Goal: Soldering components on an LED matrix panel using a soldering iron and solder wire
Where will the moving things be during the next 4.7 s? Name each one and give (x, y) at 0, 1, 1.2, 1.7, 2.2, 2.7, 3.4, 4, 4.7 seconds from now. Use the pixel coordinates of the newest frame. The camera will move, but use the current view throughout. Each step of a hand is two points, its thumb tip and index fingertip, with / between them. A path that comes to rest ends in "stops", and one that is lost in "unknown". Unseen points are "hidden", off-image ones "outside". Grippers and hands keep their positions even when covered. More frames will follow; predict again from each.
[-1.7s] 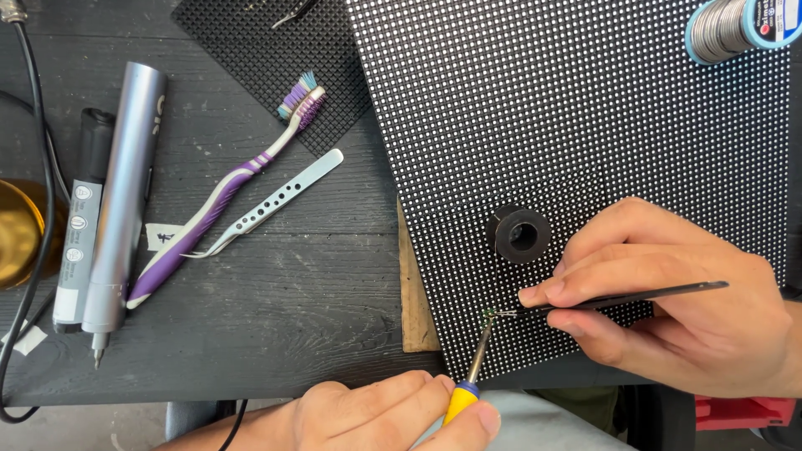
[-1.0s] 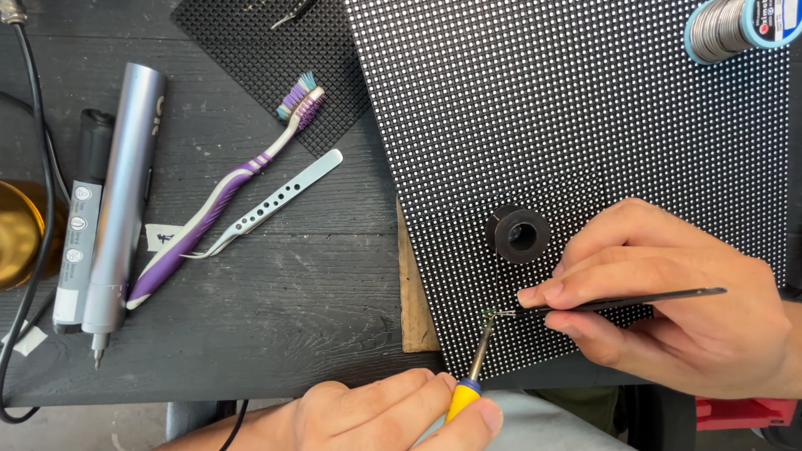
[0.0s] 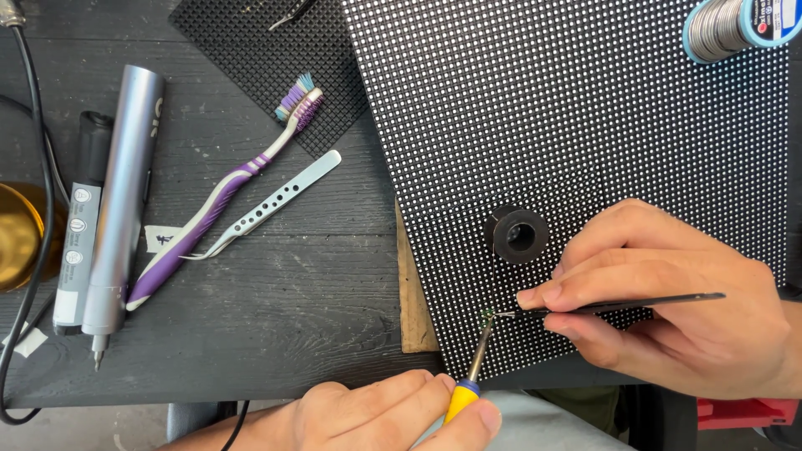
right hand: (552, 323)/(544, 298) (554, 323)/(551, 298) (555, 323)/(552, 297) (553, 323)/(549, 298) (554, 324)/(551, 299) (552, 319)/(548, 284) stops

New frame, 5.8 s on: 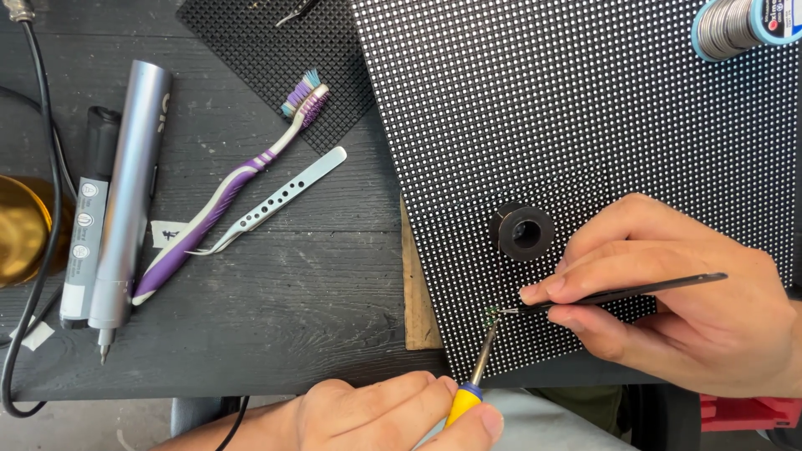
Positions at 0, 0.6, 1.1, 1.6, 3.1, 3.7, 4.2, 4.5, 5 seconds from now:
left hand: (466, 409)/(487, 418) (476, 397)/(488, 409) (478, 399)/(488, 409) (475, 398)/(490, 409) (475, 397)/(490, 407) (475, 404)/(488, 411) (474, 400)/(489, 411) (473, 394)/(490, 409) (478, 394)/(491, 406)

